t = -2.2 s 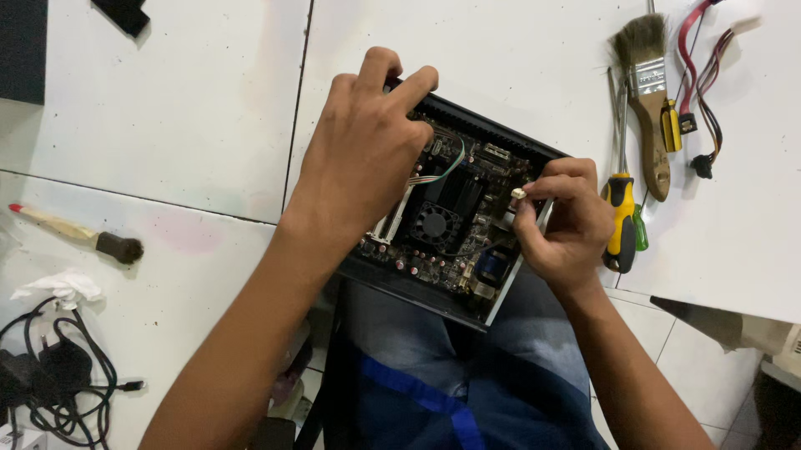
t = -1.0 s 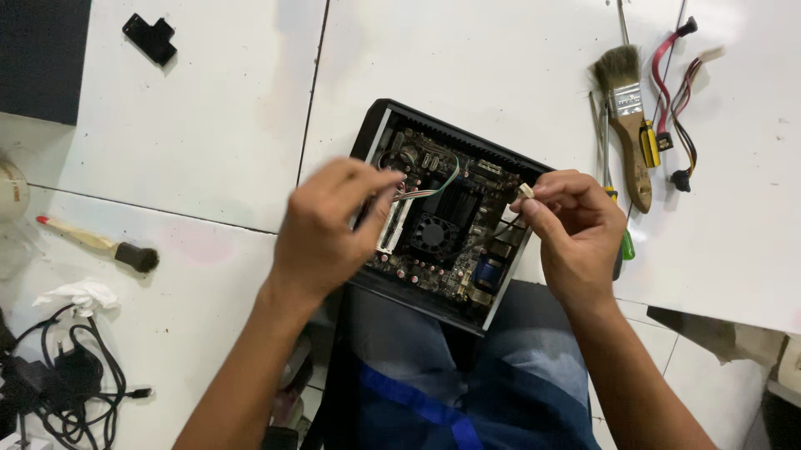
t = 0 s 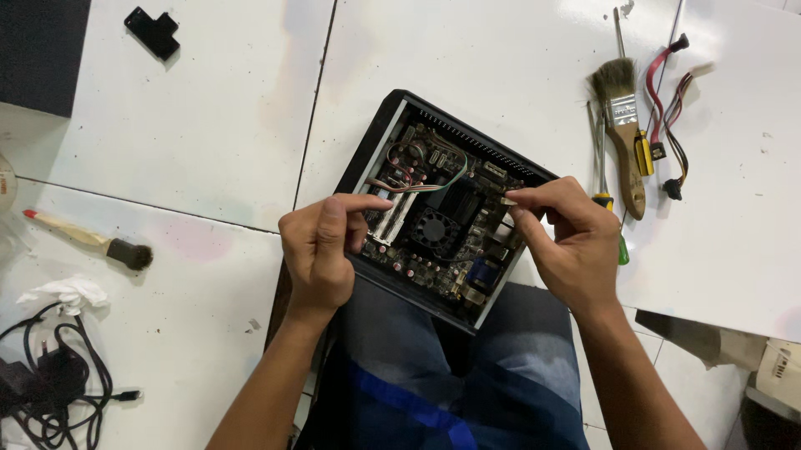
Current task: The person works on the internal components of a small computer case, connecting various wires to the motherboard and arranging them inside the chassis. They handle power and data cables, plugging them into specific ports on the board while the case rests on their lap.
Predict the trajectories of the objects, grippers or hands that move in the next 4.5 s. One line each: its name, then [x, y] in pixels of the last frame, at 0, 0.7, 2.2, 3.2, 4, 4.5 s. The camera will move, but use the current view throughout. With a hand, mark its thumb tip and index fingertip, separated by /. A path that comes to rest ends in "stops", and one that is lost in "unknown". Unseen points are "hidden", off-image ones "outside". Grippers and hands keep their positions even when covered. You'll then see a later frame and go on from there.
thin fan wire with small white plug: [507, 201] [507, 207] [531, 199] [541, 199] [538, 187] [533, 152]
left hand: [328, 195]/[388, 200] [364, 200]/[402, 205] [392, 226]/[418, 228] [345, 219]/[399, 218] [447, 246]/[437, 243] [509, 293]/[475, 306]
right hand: [511, 207]/[508, 193] [510, 212]/[522, 206] [527, 210]/[533, 191] [536, 210]/[543, 190] [538, 197]/[539, 180] [542, 158]/[531, 147]

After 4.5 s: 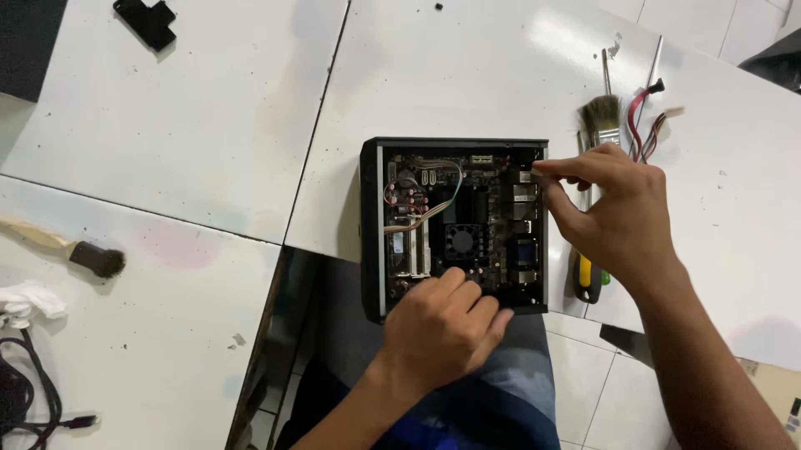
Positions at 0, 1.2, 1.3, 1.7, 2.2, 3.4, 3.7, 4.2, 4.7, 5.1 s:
thin fan wire with small white plug: [536, 174] [559, 193] [560, 195] [558, 192] [545, 182] [529, 178] [525, 172] [480, 162] hidden hidden
left hand: [511, 309]/[478, 321] [511, 365]/[510, 376] [508, 368]/[506, 374] [511, 374]/[516, 376] [427, 166]/[435, 154] [405, 181]/[417, 161] [405, 180]/[417, 161] [405, 178]/[415, 162] stops
right hand: [543, 180]/[534, 169] [557, 186]/[558, 184] [556, 189]/[559, 187] [559, 186]/[564, 187] [544, 178]/[548, 174] [534, 178]/[535, 175] [528, 173]/[530, 169] [483, 164]/[477, 156] [468, 157]/[468, 162] [471, 163]/[465, 153]

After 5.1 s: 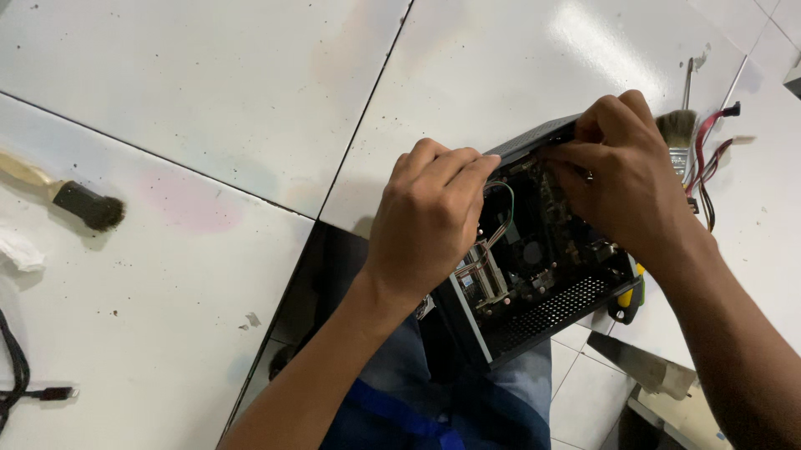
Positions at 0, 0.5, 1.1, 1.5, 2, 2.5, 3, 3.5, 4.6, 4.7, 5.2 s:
thin fan wire with small white plug: hidden hidden hidden hidden hidden hidden hidden hidden [626, 225] [627, 224] [612, 205]
right hand: [542, 162]/[538, 150] [545, 165]/[543, 153] [545, 167]/[542, 151] [547, 168]/[543, 151] [545, 167]/[542, 152] [553, 168]/[545, 152] [551, 165]/[547, 151] [551, 164]/[542, 151] [632, 228]/[630, 216] [634, 229]/[633, 217] [617, 202]/[617, 200]

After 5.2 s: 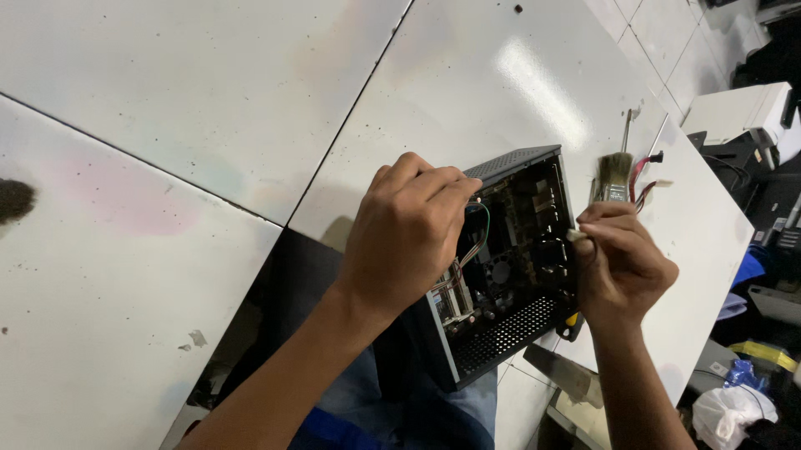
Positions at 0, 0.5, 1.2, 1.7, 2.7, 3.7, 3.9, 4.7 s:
open black mini computer case: [491, 266] [493, 266] [494, 265] [492, 265] [459, 216] [460, 219] [482, 237] [446, 230]
thin fan wire with small white plug: [574, 235] [525, 185] hidden hidden hidden [634, 271] stops
left hand: [459, 195]/[476, 182] [463, 195]/[477, 181] [464, 193]/[478, 180] [467, 191]/[479, 180] [509, 171]/[501, 179] [543, 160]/[539, 140] [483, 225]/[482, 166] [449, 210]/[443, 186]
right hand: [580, 233]/[579, 230] [525, 186]/[521, 181] [517, 181]/[510, 180] [513, 185]/[508, 187] [586, 177]/[560, 155] [581, 200]/[566, 184] [569, 207]/[587, 167] [544, 202]/[560, 177]

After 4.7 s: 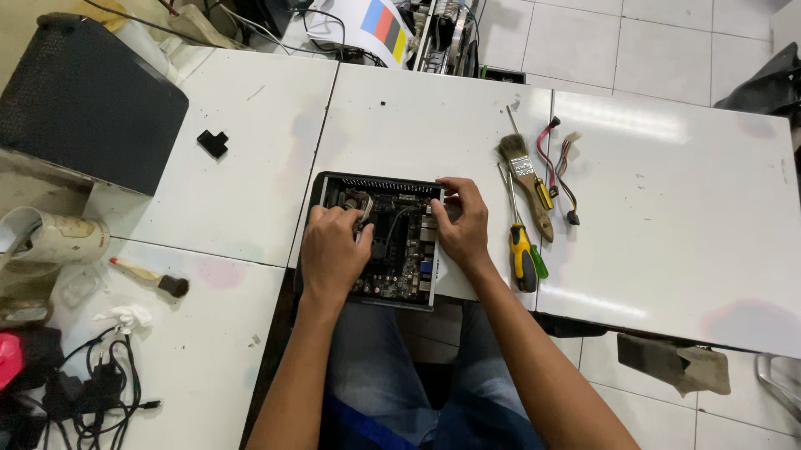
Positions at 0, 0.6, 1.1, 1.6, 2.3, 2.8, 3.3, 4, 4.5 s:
left hand: [370, 228]/[362, 217] [378, 238]/[373, 217] [377, 240]/[374, 219] [375, 242]/[375, 218] [371, 243]/[374, 217] [377, 262]/[376, 267] [376, 264]/[365, 279] stops

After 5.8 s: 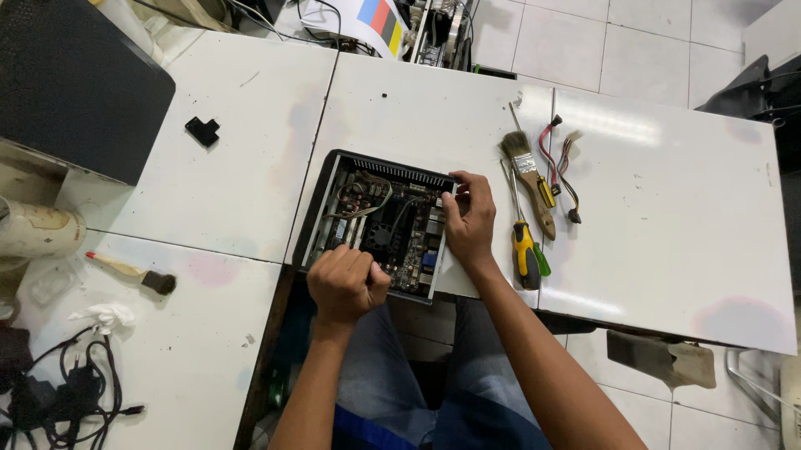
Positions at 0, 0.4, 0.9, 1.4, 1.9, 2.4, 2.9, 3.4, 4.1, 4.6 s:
open black mini computer case: [376, 226] [376, 224] [414, 225] [412, 232] [400, 240] [403, 239] [408, 238] [413, 236] stops
multicolored SATA power cable: [564, 175] [564, 175] [575, 166] [525, 138] [458, 194] [470, 215] [464, 199] [499, 189] [529, 191] [472, 193]
left hand: [377, 266]/[365, 280] [387, 259]/[387, 224] [455, 256]/[421, 220] [443, 266]/[418, 223] [466, 285]/[435, 234] [445, 279]/[442, 250] [367, 206]/[379, 203] [373, 209]/[381, 207] [371, 207]/[383, 204] [368, 208]/[383, 199]
right hand: [448, 191]/[453, 174] [443, 186]/[446, 172] [568, 155]/[582, 137] [523, 125]/[506, 148] [466, 167]/[449, 180] [477, 169]/[452, 174] [466, 183]/[453, 201] [507, 180]/[474, 181] [541, 181]/[525, 193] [480, 186]/[460, 176]

